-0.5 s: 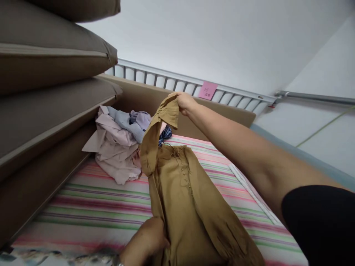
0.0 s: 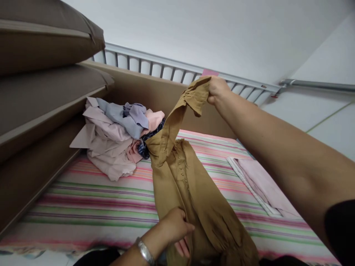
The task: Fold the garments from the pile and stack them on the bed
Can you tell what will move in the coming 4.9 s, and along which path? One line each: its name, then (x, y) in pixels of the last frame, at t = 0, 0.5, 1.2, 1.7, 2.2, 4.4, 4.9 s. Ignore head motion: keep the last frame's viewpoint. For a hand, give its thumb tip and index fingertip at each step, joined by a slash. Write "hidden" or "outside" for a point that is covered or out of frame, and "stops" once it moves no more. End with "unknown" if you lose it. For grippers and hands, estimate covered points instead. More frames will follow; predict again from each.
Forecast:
olive-brown ruffled blouse: (189, 192) (186, 188) (170, 174) (183, 188) (195, 206) (183, 180) (178, 173)
right hand: (210, 71)/(202, 92) (202, 122)/(201, 120) (151, 138)/(151, 138) (168, 154)/(165, 150) outside (205, 203)/(199, 205) unknown

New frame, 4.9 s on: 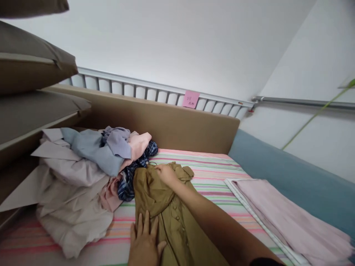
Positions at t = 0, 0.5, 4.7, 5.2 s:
olive-brown ruffled blouse: (172, 214) (175, 216) outside outside
left hand: (161, 241)/(157, 217) (160, 241)/(158, 218) outside outside

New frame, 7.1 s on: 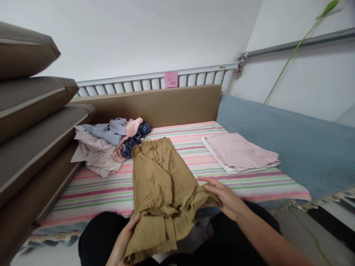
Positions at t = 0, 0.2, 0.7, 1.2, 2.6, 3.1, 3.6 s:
olive-brown ruffled blouse: (161, 188) (160, 177) (160, 170) (160, 172) (163, 179) (160, 171) (162, 173)
left hand: (143, 214)/(150, 214) (142, 196)/(147, 194) (146, 180)/(146, 174) (164, 187)/(161, 175) unknown
right hand: (204, 185)/(199, 178) (189, 167)/(187, 164) (183, 167)/(181, 163) (167, 181)/(164, 172) (202, 182)/(202, 188) (172, 146)/(174, 147) unknown

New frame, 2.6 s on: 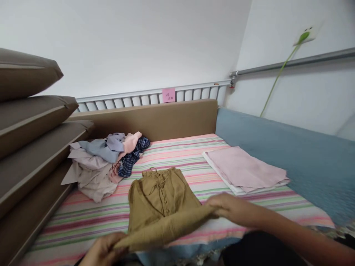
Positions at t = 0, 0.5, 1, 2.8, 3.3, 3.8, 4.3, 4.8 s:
olive-brown ruffled blouse: (164, 207) (160, 190) (161, 191) (169, 194) (170, 194) (168, 193) stops
right hand: (210, 212)/(210, 219) (173, 162)/(175, 164) unknown

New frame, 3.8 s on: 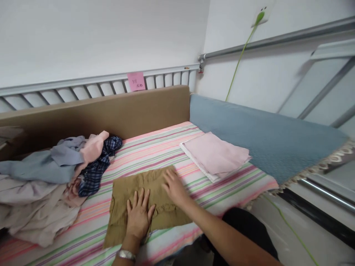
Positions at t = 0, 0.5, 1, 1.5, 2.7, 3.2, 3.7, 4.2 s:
olive-brown ruffled blouse: (147, 203) (146, 205) (148, 202) (146, 204) (149, 201) (149, 190) (192, 170) (221, 144)
left hand: (152, 205)/(150, 191) (180, 207)/(180, 193) (166, 185)/(165, 185) (185, 204)/(186, 198) (118, 199)/(117, 196) unknown
right hand: (165, 184)/(162, 174) (184, 180)/(179, 177) (176, 176)/(175, 177) (174, 172)/(176, 175) (175, 184)/(173, 175) (172, 189)/(170, 185) (230, 161)/(219, 156) (242, 154)/(240, 151)

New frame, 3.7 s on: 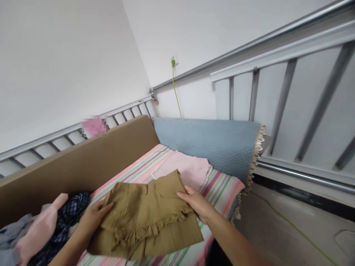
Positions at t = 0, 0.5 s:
olive-brown ruffled blouse: (147, 218) (181, 166)
left hand: (114, 202)/(113, 205) (156, 151)/(156, 151)
right hand: (176, 193)/(171, 188) (197, 172)/(197, 167)

